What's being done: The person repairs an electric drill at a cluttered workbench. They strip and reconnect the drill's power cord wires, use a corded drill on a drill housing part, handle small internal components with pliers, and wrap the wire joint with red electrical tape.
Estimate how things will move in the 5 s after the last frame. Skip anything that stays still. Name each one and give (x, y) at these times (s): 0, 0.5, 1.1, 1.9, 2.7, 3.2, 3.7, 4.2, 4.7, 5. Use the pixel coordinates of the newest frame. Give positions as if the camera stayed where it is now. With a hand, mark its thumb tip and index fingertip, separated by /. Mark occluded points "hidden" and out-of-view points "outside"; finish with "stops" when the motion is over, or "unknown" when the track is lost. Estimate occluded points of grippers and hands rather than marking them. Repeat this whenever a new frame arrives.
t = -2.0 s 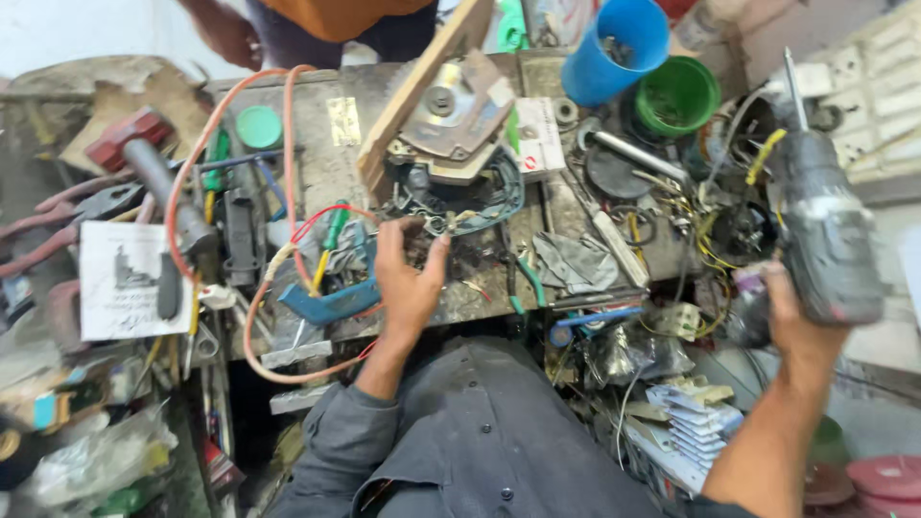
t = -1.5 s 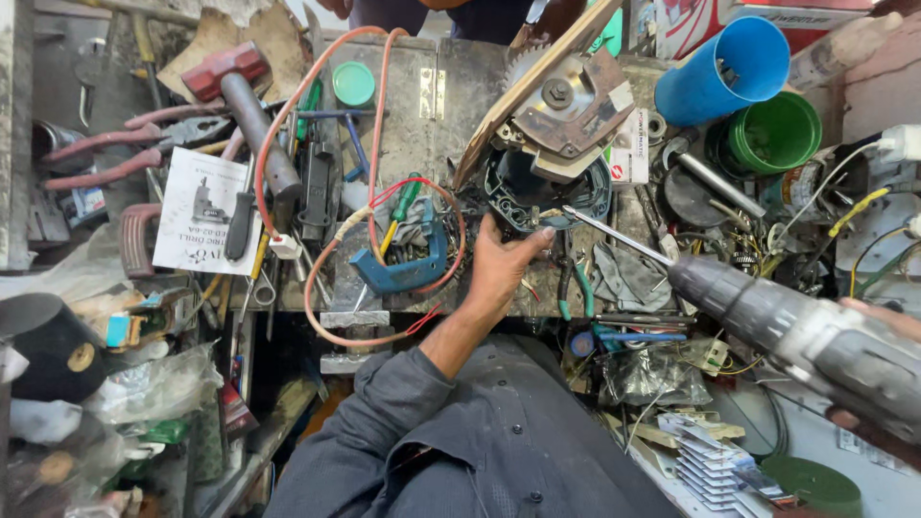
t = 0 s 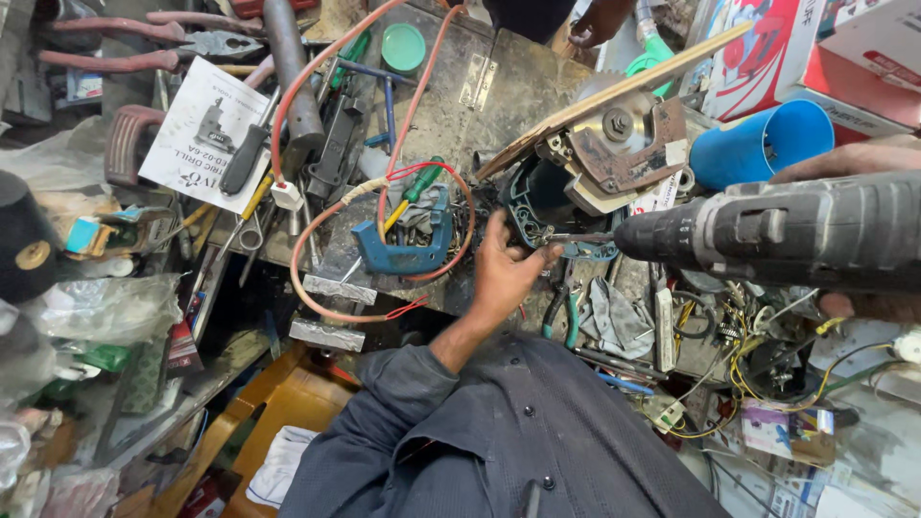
grey cordless drill: (784, 233) (841, 243) (847, 226) (838, 190) (867, 308) (838, 420) (674, 361) (638, 327) (679, 341) (714, 365)
circular saw with teal housing and wooden base: (593, 170) (608, 176) (613, 170) (612, 169) (615, 180) (602, 181) (599, 188) stops
left hand: (556, 248)/(514, 212) (566, 254)/(563, 246) (568, 244)/(568, 228) (556, 239)/(564, 222) (563, 246)/(568, 233) (548, 245)/(553, 233) (540, 284)/(547, 271) (532, 319)/(550, 304) (539, 322)/(548, 307) (563, 288)/(569, 263)
right hand: (763, 277)/(742, 208) (802, 294)/(776, 217) (821, 301)/(786, 214) (808, 263)/(759, 166) (852, 347)/(856, 255) (766, 447)/(859, 422) (641, 390)/(697, 362) (624, 360)/(655, 321) (630, 331)/(645, 308) (592, 275)/(600, 268)

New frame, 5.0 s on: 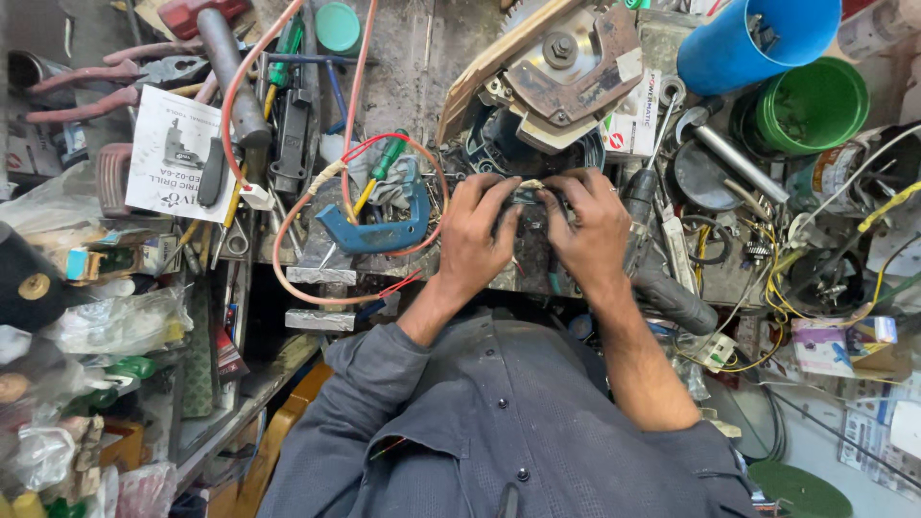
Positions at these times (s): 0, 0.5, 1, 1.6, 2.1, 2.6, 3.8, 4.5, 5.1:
green-handled pliers: (555, 273) (555, 273) (555, 273) (555, 273) (555, 273) (555, 273) (561, 299) (530, 242) (538, 245)
left hand: (516, 211)/(514, 183) (528, 197)/(527, 183) (539, 216)/(539, 200) (535, 224)/(550, 203) (534, 218)/(552, 198) (531, 214)/(544, 200) (520, 212)/(522, 201) (516, 223)/(525, 211) (529, 234)/(527, 220)
right hand: (547, 193)/(552, 183) (565, 201)/(572, 197) (561, 217)/(565, 208) (572, 225)/(581, 207) (576, 218)/(580, 200) (592, 223)/(603, 215) (558, 282)/(540, 293) (526, 284)/(509, 264) (522, 278)/(517, 264)

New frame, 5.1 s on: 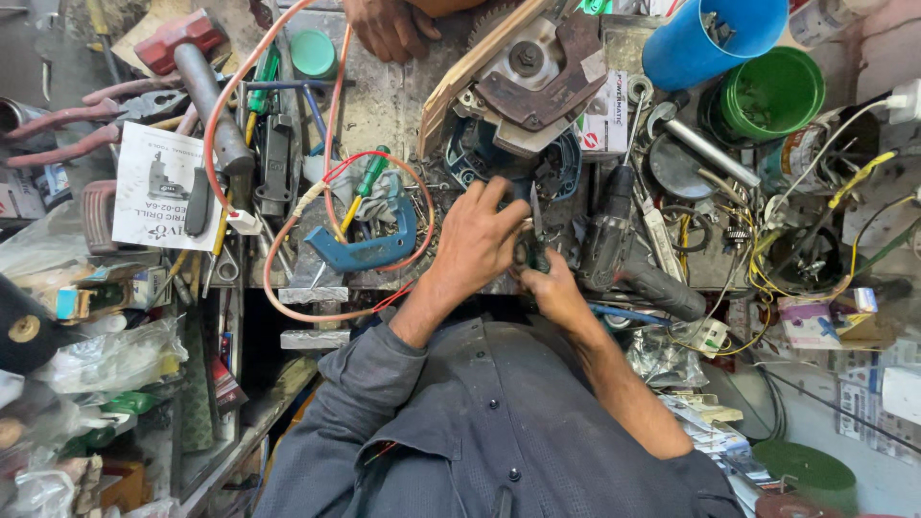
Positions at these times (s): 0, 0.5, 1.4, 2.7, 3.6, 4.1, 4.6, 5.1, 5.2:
grey cordless drill: (612, 248) (612, 248) (612, 248) (752, 280) (738, 284) (690, 282) (691, 295) (704, 302) (709, 302)
circular saw with teal housing and wooden base: (518, 107) (518, 107) (518, 107) (523, 99) (510, 97) (505, 101) stops
green-handled pliers: (532, 242) (529, 265) (543, 261) stops
left hand: (524, 229)/(520, 216) (522, 234)/(518, 225) (513, 217)/(510, 191) (546, 185)/(532, 144) (517, 187)/(518, 138) (516, 192)/(517, 145) (505, 193)/(502, 140) (497, 188)/(492, 175) (495, 187)/(494, 172)
right hand: (521, 275)/(514, 262) (527, 293)/(516, 268) (545, 290)/(563, 254) (714, 326)/(725, 274) (702, 333)/(717, 258) (669, 336)/(688, 241) (670, 354)/(688, 256) (679, 360)/(700, 264) (685, 364)/(709, 269)

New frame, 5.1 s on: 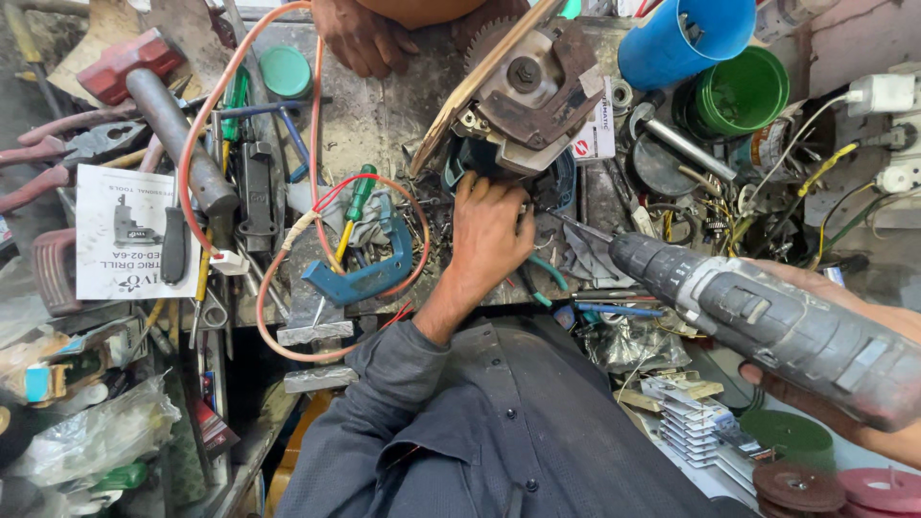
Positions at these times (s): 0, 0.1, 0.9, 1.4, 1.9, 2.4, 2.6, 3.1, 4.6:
grey cordless drill: (763, 319) (766, 318) (617, 282) (653, 231) (637, 272) stops
circular saw with teal housing and wooden base: (518, 121) (521, 120) (533, 121) (542, 117) stops
thin black wire: hidden hidden hidden hidden hidden hidden (569, 207) (571, 224) (520, 300)
left hand: (529, 213)/(523, 200) (528, 212)/(525, 197) (541, 212)/(542, 199) (551, 210)/(553, 202) (554, 215)/(564, 202) (560, 208)/(561, 199) (559, 211)/(560, 203) (564, 228)/(564, 222) (354, 301)/(386, 297)
right hand: (739, 374)/(746, 279) (744, 377)/(754, 283) (633, 313)/(642, 267) (630, 248)/(646, 199) (582, 215)/(578, 181) (578, 225)/(583, 176) (579, 218)/(588, 198) (582, 231)/(586, 216) (596, 233)/(582, 223)

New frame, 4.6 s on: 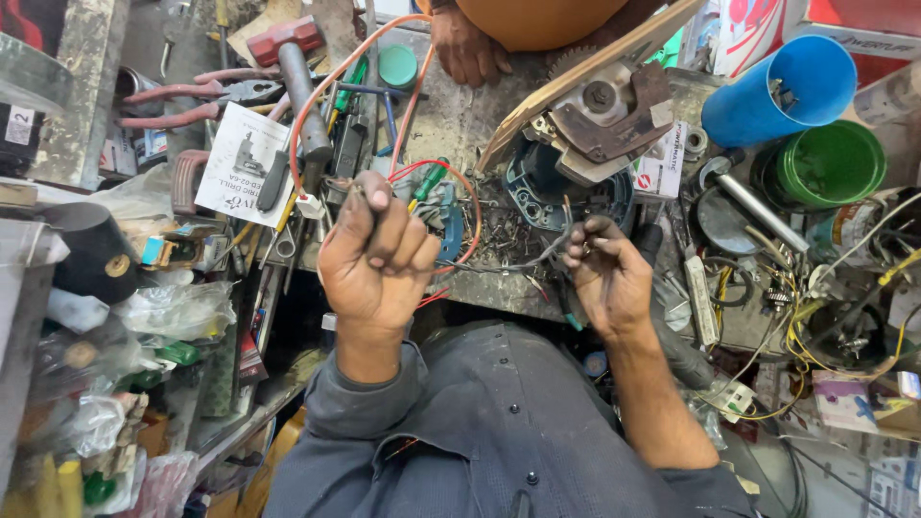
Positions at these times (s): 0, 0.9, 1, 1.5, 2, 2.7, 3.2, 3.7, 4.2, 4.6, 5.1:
orange power cord with red wire ends: (403, 173) (403, 173) (403, 173) (403, 173) (403, 173) (403, 173) (403, 173) (377, 184) (355, 240) (391, 243) (452, 235)
thin black wire: (504, 268) (453, 239) (468, 236) (492, 236) (512, 231) (418, 164) hidden hidden hidden hidden hidden
left hand: (350, 197)/(376, 203) (441, 219)/(474, 182) (414, 210)/(447, 174) (338, 208)/(349, 172) (281, 199)/(298, 172) (138, 102)/(132, 81) (351, 227)/(321, 205) (425, 310)/(423, 300) (356, 326)/(343, 304) (293, 303)/(299, 282) (531, 289)/(540, 272)
right hand: (604, 243)/(593, 231) (467, 250)/(474, 246) (487, 228)/(491, 235) (649, 222)/(623, 241) (699, 230)/(669, 242) (471, 178)/(469, 147) (453, 225)/(454, 218) (386, 143)/(393, 138) (425, 179)/(460, 158) (420, 252)/(431, 219) (466, 260)/(471, 255)

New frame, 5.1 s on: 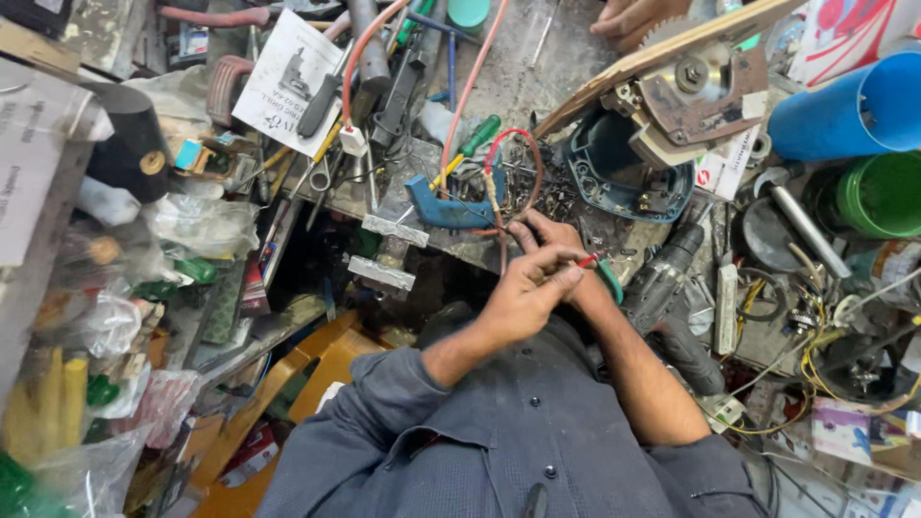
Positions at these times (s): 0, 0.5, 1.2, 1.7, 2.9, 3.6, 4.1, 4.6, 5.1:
circular saw with teal housing and wooden base: (659, 124) (659, 124) (643, 118) (637, 112) (642, 120) (649, 124) stops
orange power cord with red wire ends: (494, 201) (492, 202) (485, 200) (474, 192) (469, 184) (483, 201) (487, 197) (481, 195) (479, 198)
left hand: (576, 270)/(588, 254) (552, 204)/(560, 190) (573, 173)/(577, 160) (555, 206)/(540, 140) (574, 210)/(558, 156) (594, 247)/(600, 237) (576, 228)/(576, 219) (567, 227)/(570, 219) (565, 249)/(569, 238)
right hand: (508, 229)/(511, 226) (592, 233)/(597, 225) (573, 185)/(589, 178) (574, 170)/(582, 175) (640, 228)/(651, 234) (616, 257)/(618, 255) (531, 268)/(523, 247) (576, 293)/(613, 267) (581, 290)/(613, 283)

